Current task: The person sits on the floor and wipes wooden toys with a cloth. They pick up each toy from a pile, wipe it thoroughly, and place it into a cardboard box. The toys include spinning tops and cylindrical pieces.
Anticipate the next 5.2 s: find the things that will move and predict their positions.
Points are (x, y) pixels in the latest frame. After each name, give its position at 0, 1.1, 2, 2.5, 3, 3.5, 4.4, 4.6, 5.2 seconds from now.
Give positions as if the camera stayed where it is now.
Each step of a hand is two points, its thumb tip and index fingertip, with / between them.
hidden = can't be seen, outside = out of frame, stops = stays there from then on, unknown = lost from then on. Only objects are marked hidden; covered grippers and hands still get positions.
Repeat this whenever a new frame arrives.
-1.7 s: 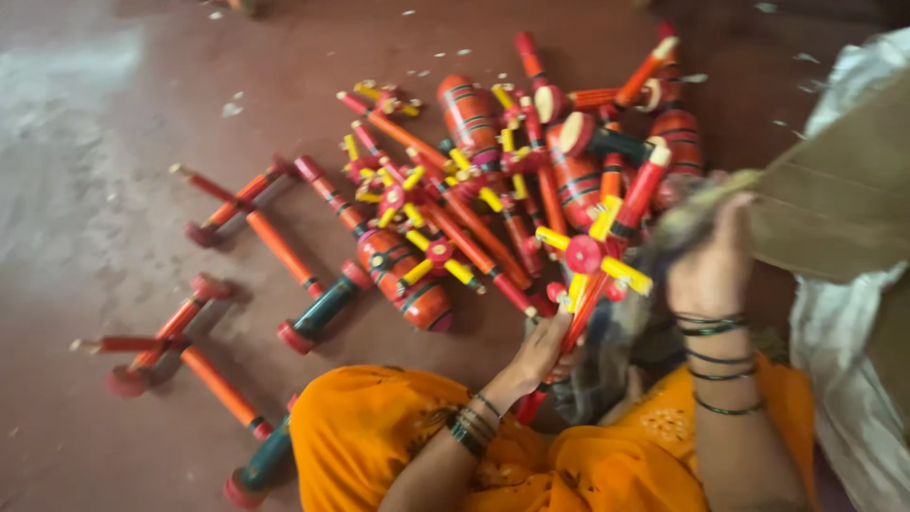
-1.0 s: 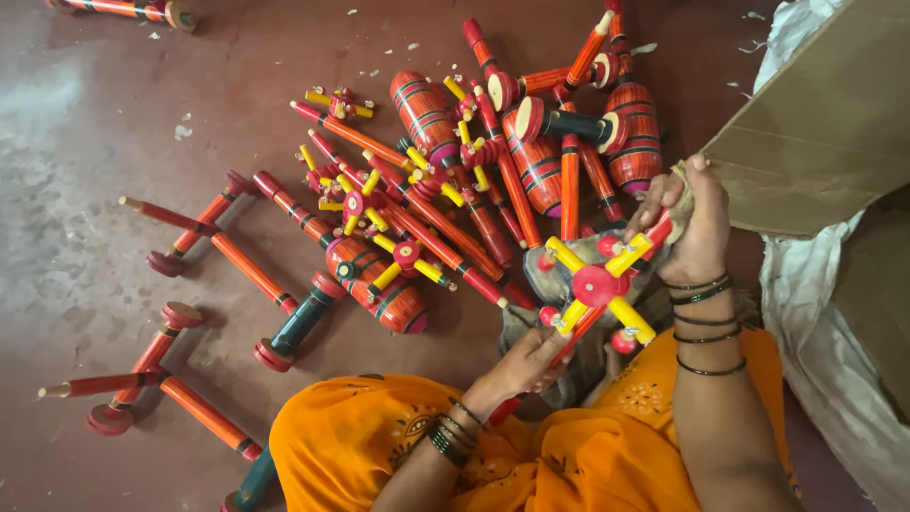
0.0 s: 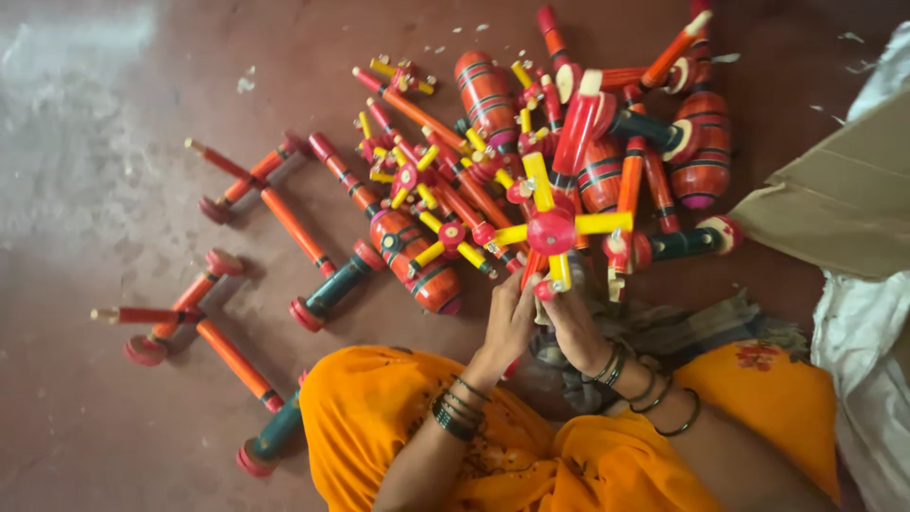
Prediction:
red stick toy with yellow pinwheel: (552, 228) (392, 224) (446, 184) (435, 193) (425, 208) (428, 209) (436, 204) (434, 204) (405, 242)
gray checked cloth: (626, 348) (590, 338) (615, 350) (617, 338) (624, 341) stops
left hand: (536, 276)/(546, 266) (456, 242)/(455, 228) (434, 238)/(395, 226) (437, 243)/(411, 238) (432, 241)/(409, 226) (425, 255)/(411, 239) (384, 237)/(324, 212) (382, 239)/(326, 221) (422, 235)/(405, 227)
right hand: (544, 292)/(533, 264) (582, 247)/(586, 224) (519, 303)/(534, 262) (516, 302)/(533, 266) (516, 304)/(530, 266) (510, 311)/(523, 272) (512, 308)/(527, 268) (512, 310)/(527, 269) (501, 325)/(510, 286)

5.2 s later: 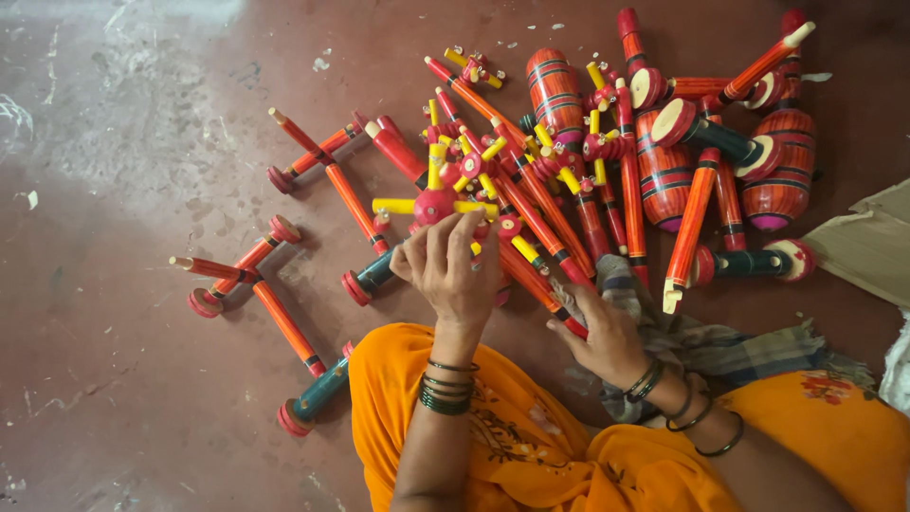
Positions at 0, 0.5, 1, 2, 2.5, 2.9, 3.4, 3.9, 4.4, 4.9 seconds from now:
red stick toy with yellow pinwheel: (469, 228) (541, 175) (564, 162) (482, 214) (502, 240) (512, 316) (767, 308) (718, 283) (668, 217) (593, 166)
gray checked cloth: (682, 358) (682, 359) (685, 360) (695, 356) (714, 371) (745, 405) (680, 435) (670, 421) (691, 385) (674, 361)
left hand: (491, 222)/(479, 211) (464, 231)/(464, 216) (571, 247)/(574, 233) (505, 255)/(523, 263) (531, 251)/(542, 257) (557, 298)/(571, 301) (642, 349)/(627, 341) (688, 459)/(676, 419) (646, 356)/(651, 346) (569, 277)/(603, 252)
right hand: (550, 323)/(564, 285) (568, 298)/(587, 253) (588, 290)/(606, 251) (535, 362)/(540, 321) (573, 368)/(598, 341) (605, 417)/(637, 375) (703, 411)/(757, 390) (703, 400)/(744, 375) (662, 319)/(687, 295) (608, 260)/(629, 247)

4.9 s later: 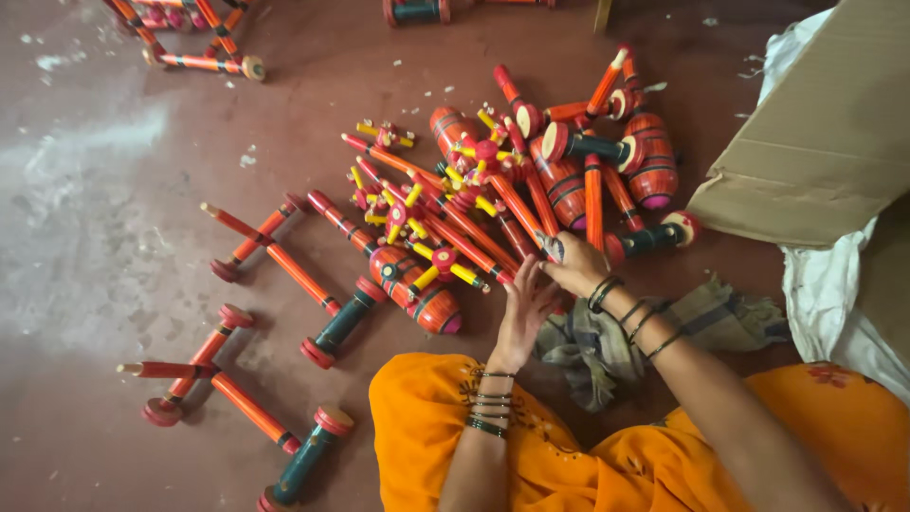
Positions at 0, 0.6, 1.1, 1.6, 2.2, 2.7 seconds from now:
red stick toy with yellow pinwheel: (500, 185) (521, 213) (554, 214) stops
left hand: (506, 281)/(532, 255) (546, 313)/(547, 279) (634, 331)/(632, 297) outside outside outside
right hand: (541, 264)/(555, 248) (564, 287)/(562, 271) (651, 318)/(659, 287) outside outside outside

